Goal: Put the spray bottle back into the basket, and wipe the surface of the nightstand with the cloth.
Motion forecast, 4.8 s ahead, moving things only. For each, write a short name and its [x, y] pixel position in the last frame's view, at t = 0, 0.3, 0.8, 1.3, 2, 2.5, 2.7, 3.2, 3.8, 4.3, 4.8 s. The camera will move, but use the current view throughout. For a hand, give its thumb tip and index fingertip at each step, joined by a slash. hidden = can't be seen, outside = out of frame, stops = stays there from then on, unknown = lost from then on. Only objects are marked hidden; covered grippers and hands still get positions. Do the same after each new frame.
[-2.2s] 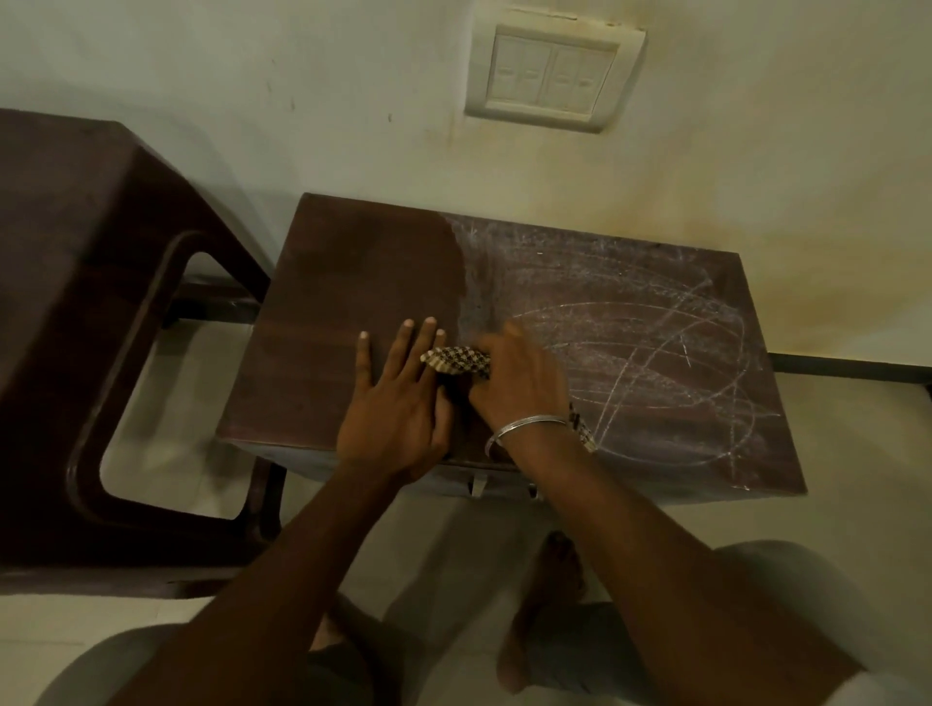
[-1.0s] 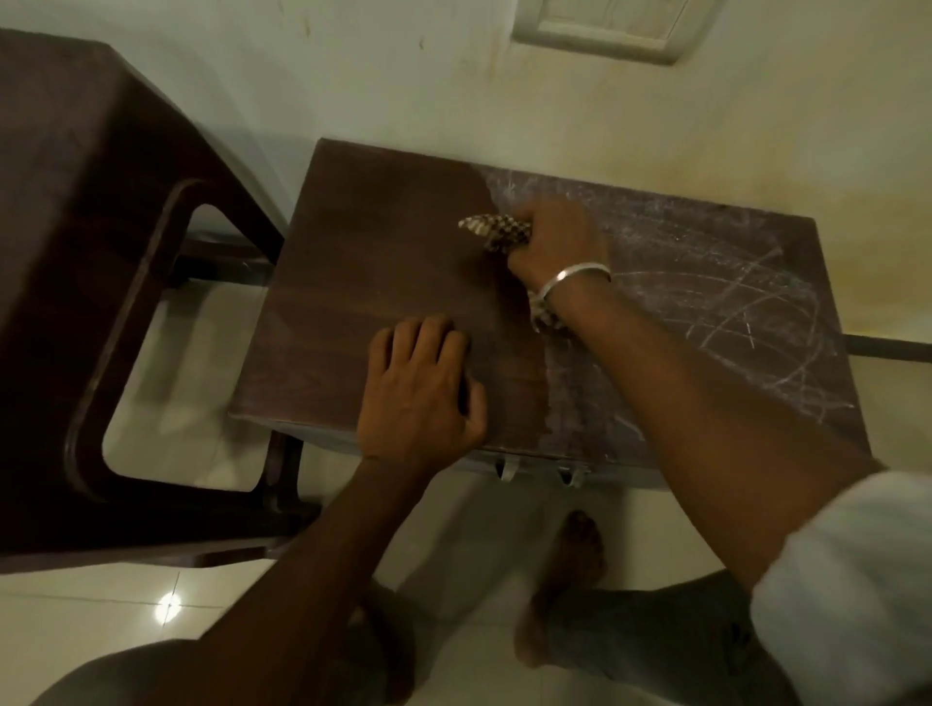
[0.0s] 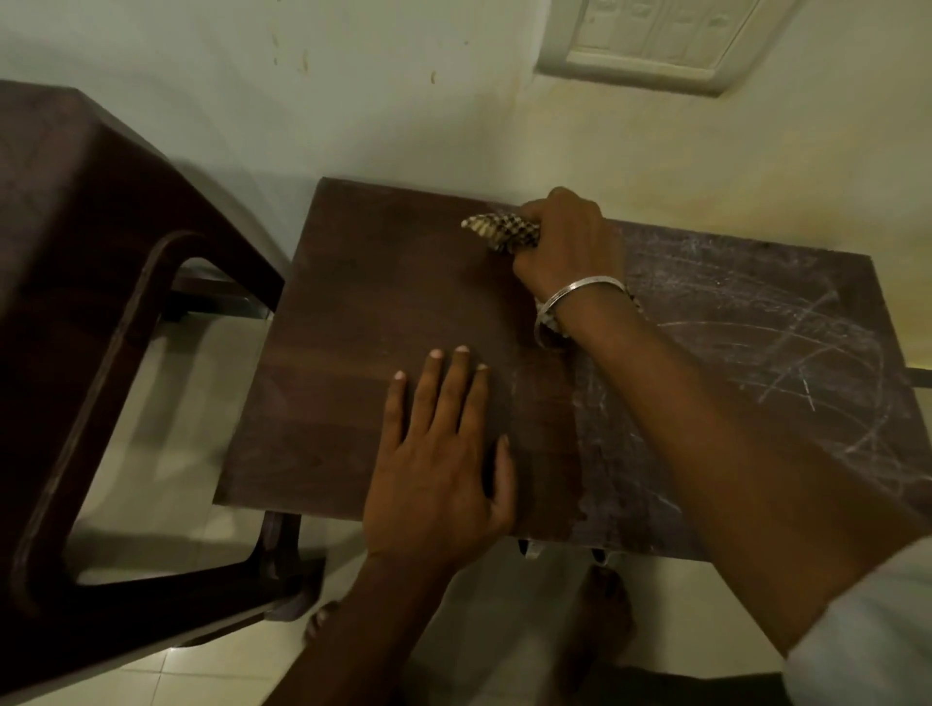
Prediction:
checkered cloth: [507, 230] [492, 214] [514, 211] [530, 209] [555, 211] [565, 254] [566, 237] [562, 288] [564, 294] [568, 338] [574, 362]
right hand: [531, 244]/[520, 214] [520, 223]/[505, 195] [542, 227]/[532, 194] [553, 223]/[541, 208] [579, 228]/[575, 196] [589, 271]/[574, 251] [582, 254]/[573, 233] [588, 301]/[572, 275] [585, 311]/[576, 282] [589, 357]/[574, 330] [598, 385]/[581, 365]

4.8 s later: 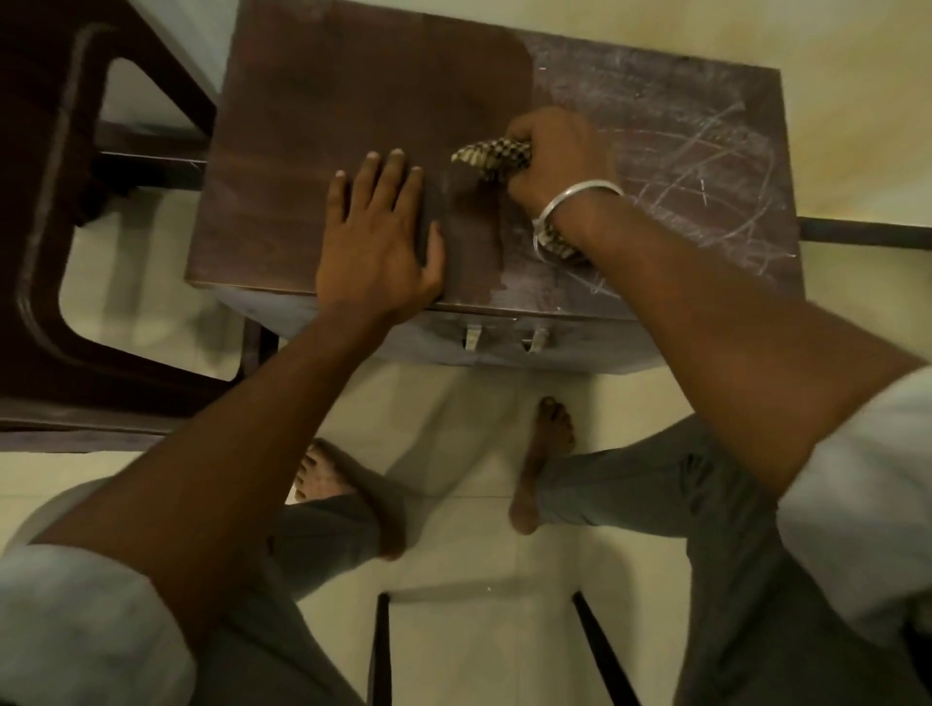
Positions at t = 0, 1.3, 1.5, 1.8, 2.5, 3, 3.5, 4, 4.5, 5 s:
checkered cloth: [497, 156] [433, 218] [458, 241] [528, 237] [447, 293] [525, 283] [546, 234] [544, 139] [539, 109] [530, 26]
left hand: [435, 222]/[409, 167] [430, 228]/[402, 170] [435, 239]/[416, 179] [469, 236]/[451, 183] [450, 224]/[445, 182] [536, 282]/[512, 211] [528, 244]/[510, 176] [527, 204]/[510, 142] [514, 143]/[495, 91] [521, 121]/[501, 70]
right hand: [517, 175]/[505, 161] [455, 232]/[442, 228] [481, 262]/[465, 244] [544, 259]/[553, 231] [461, 317]/[467, 297] [543, 306]/[545, 281] [572, 248]/[559, 215] [565, 150]/[549, 121] [555, 121]/[548, 87] [558, 48]/[544, 25]

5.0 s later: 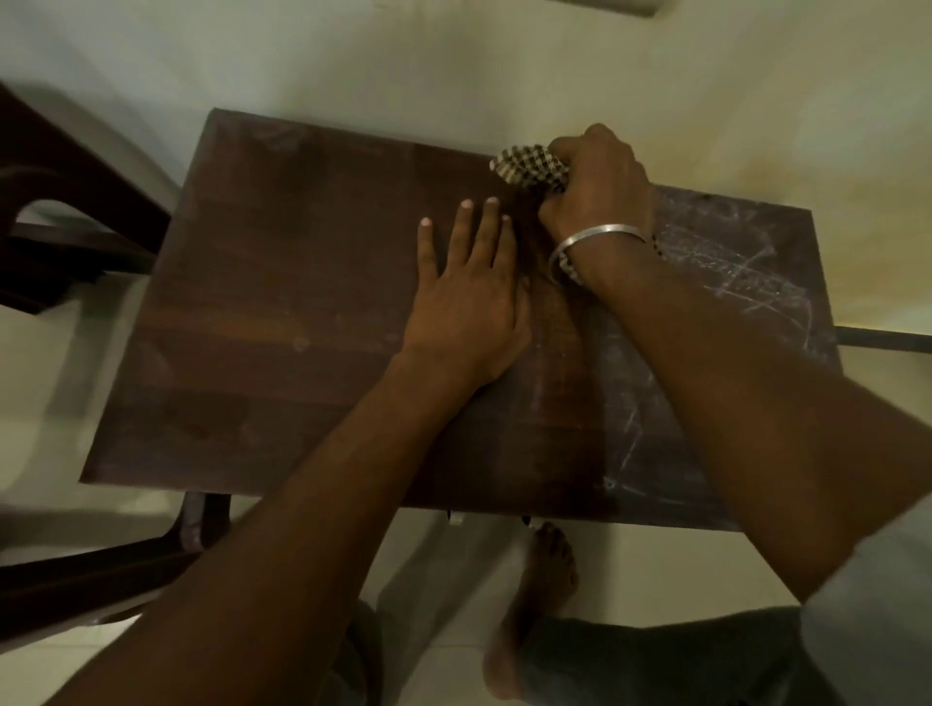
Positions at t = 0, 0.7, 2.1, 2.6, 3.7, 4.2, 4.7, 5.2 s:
checkered cloth: [534, 166] [423, 143] [606, 177] [594, 254] [607, 359] [606, 447] [609, 507] [623, 488]
left hand: [522, 273]/[500, 212] [503, 253]/[440, 186] [582, 329]/[536, 257] [584, 332]/[546, 264] [588, 457]/[564, 373] [596, 470]/[564, 380] [595, 507]/[564, 390] [614, 457]/[593, 355]
right hand: [566, 191]/[550, 164] [446, 152]/[433, 129] [616, 203]/[612, 171] [605, 276]/[595, 245] [630, 384]/[612, 350] [634, 472]/[616, 445] [641, 541]/[625, 498] [637, 522]/[629, 484]

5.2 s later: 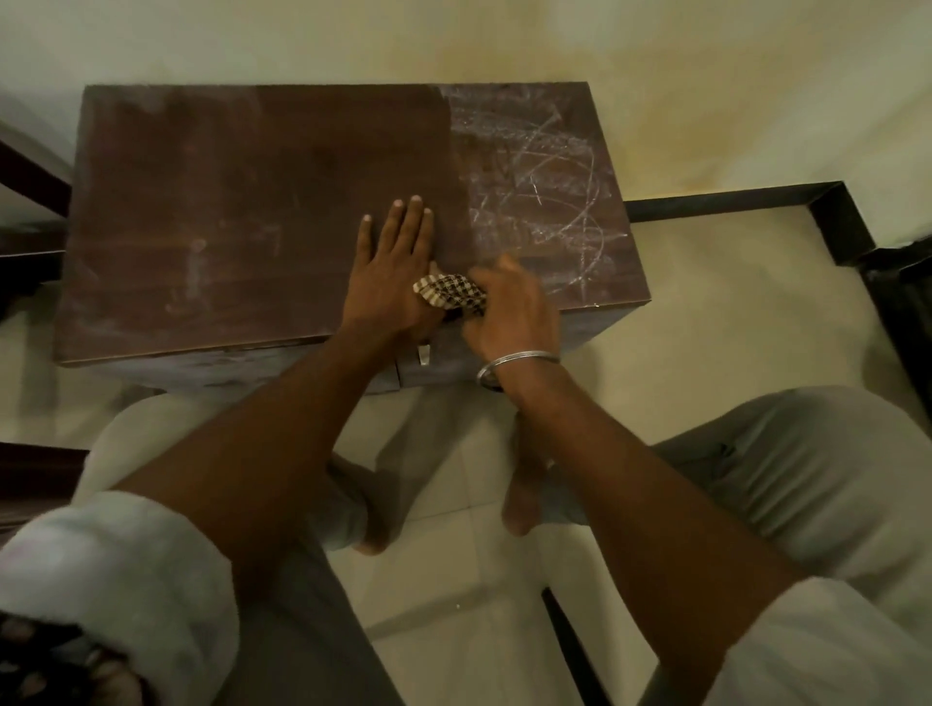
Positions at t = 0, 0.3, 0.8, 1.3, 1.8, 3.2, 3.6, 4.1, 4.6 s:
checkered cloth: [454, 291] [510, 281] [485, 265] [480, 234] [473, 202] [435, 68] [457, 77] [468, 62] [479, 85]
left hand: [451, 277]/[423, 211] [451, 271]/[432, 213] [468, 263]/[442, 202] [471, 241]/[445, 189] [462, 211]/[441, 165] [453, 152]/[415, 102] [454, 150]/[416, 101] [469, 160]/[433, 111] [484, 189]/[455, 135]
right hand: [470, 312]/[459, 288] [517, 303]/[519, 277] [504, 281]/[488, 255] [497, 247]/[482, 233] [487, 214]/[473, 198] [455, 82]/[444, 57] [471, 89]/[463, 62] [475, 77]/[473, 48] [488, 99]/[486, 68]

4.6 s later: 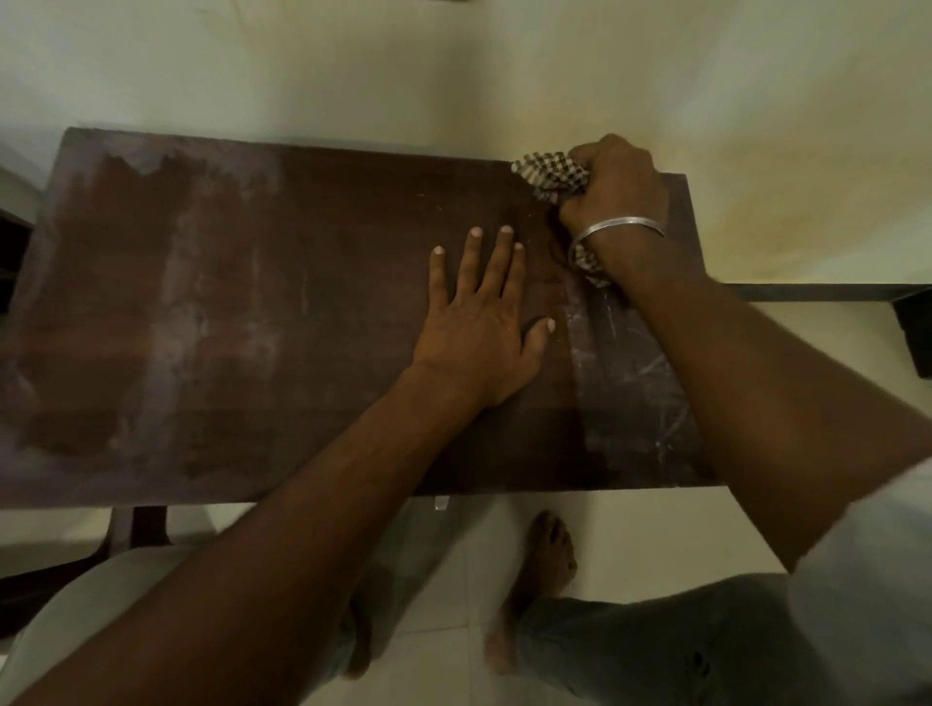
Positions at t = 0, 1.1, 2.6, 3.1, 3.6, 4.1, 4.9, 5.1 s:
checkered cloth: [555, 173] [581, 366] [623, 472] [636, 418] [624, 382] [616, 316] [594, 216] [589, 162]
left hand: [547, 315]/[516, 237] [561, 377]/[536, 297] [675, 510]/[624, 360] [656, 491]/[588, 327] [639, 481]/[586, 295] [614, 415]/[562, 244] [613, 356]/[571, 208] [611, 344]/[569, 198]
right hand: [564, 193]/[566, 152] [581, 382]/[580, 358] [620, 502]/[628, 463] [647, 441]/[637, 404] [639, 401]/[623, 370] [626, 332]/[619, 298] [604, 231]/[610, 195] [604, 181]/[601, 156]

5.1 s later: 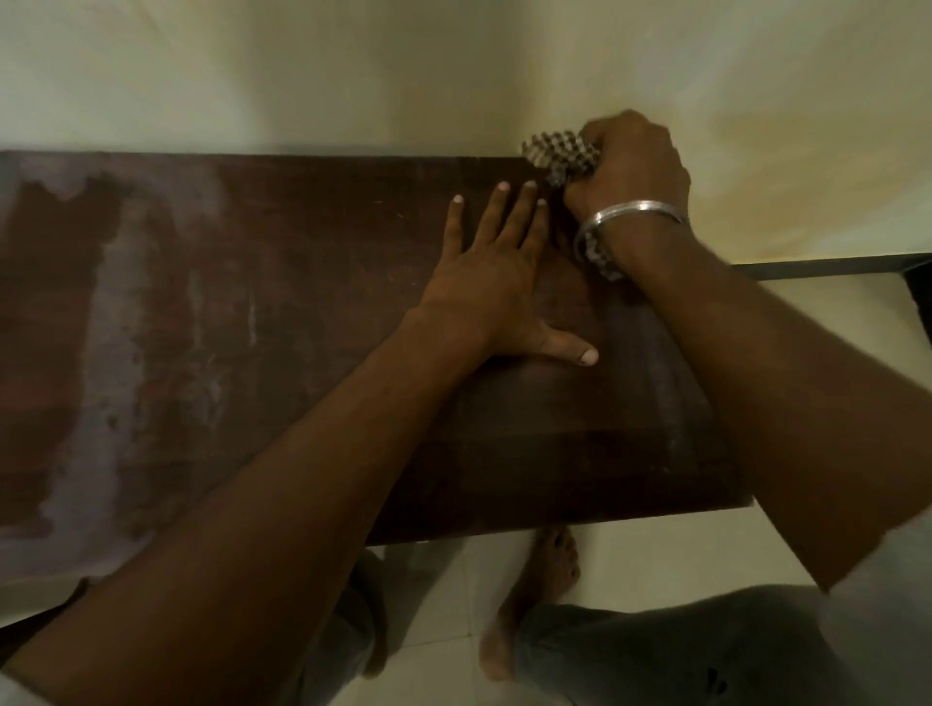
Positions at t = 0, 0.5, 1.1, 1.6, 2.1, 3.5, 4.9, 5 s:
checkered cloth: [562, 153] [531, 139] [588, 156] [636, 221] [652, 182] [642, 296] [669, 468] [671, 486]
left hand: [593, 359]/[543, 195] [621, 337]/[559, 178] [646, 336]/[557, 184] [652, 386]/[600, 221] [677, 375]/[616, 216] [666, 408]/[615, 223] [634, 544]/[607, 388] [624, 538]/[602, 394]
right hand: [580, 175]/[576, 145] [549, 158]/[547, 123] [612, 178]/[604, 145] [649, 240]/[643, 201] [668, 207]/[667, 165] [659, 315]/[640, 289] [683, 494]/[671, 449] [680, 518]/[670, 469]

